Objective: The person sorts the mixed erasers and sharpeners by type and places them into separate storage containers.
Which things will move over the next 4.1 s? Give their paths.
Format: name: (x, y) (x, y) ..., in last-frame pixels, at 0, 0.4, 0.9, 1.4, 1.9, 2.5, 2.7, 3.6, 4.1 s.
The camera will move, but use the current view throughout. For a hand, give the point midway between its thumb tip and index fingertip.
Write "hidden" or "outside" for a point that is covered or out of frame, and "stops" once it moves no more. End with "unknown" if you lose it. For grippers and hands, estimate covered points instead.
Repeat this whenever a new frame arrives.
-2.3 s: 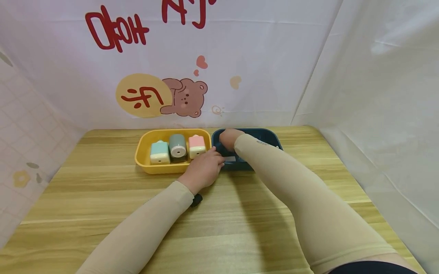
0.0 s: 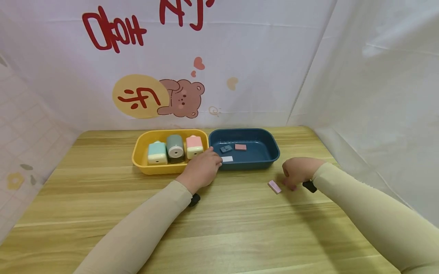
magenta eraser: hidden hidden (285, 180) hidden hidden (279, 165) (273, 153) (250, 140) hidden
right hand: (291, 182) (290, 184) (290, 184) (290, 184) (290, 184) (284, 169) (279, 158) (254, 141) (253, 144)

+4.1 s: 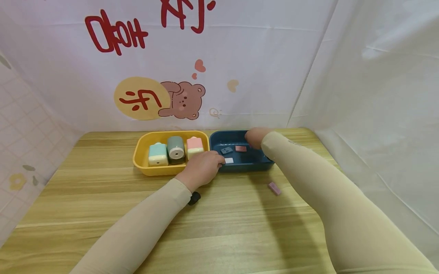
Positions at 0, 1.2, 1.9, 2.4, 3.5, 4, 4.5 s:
right hand: (253, 145) (253, 152) (257, 145) (261, 152) (275, 184) (277, 189) (277, 191)

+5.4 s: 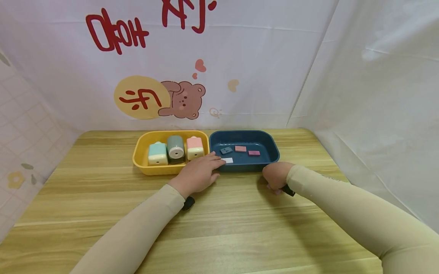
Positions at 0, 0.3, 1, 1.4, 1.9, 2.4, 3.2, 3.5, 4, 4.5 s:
light pink eraser: (276, 190) (275, 190) (269, 184) (265, 180) (262, 173) (260, 163) (250, 147) (244, 145) hidden hidden
right hand: (276, 190) (275, 189) (270, 186) (268, 181) (265, 175) (265, 165) (254, 149) (247, 146) (239, 147) (238, 153)

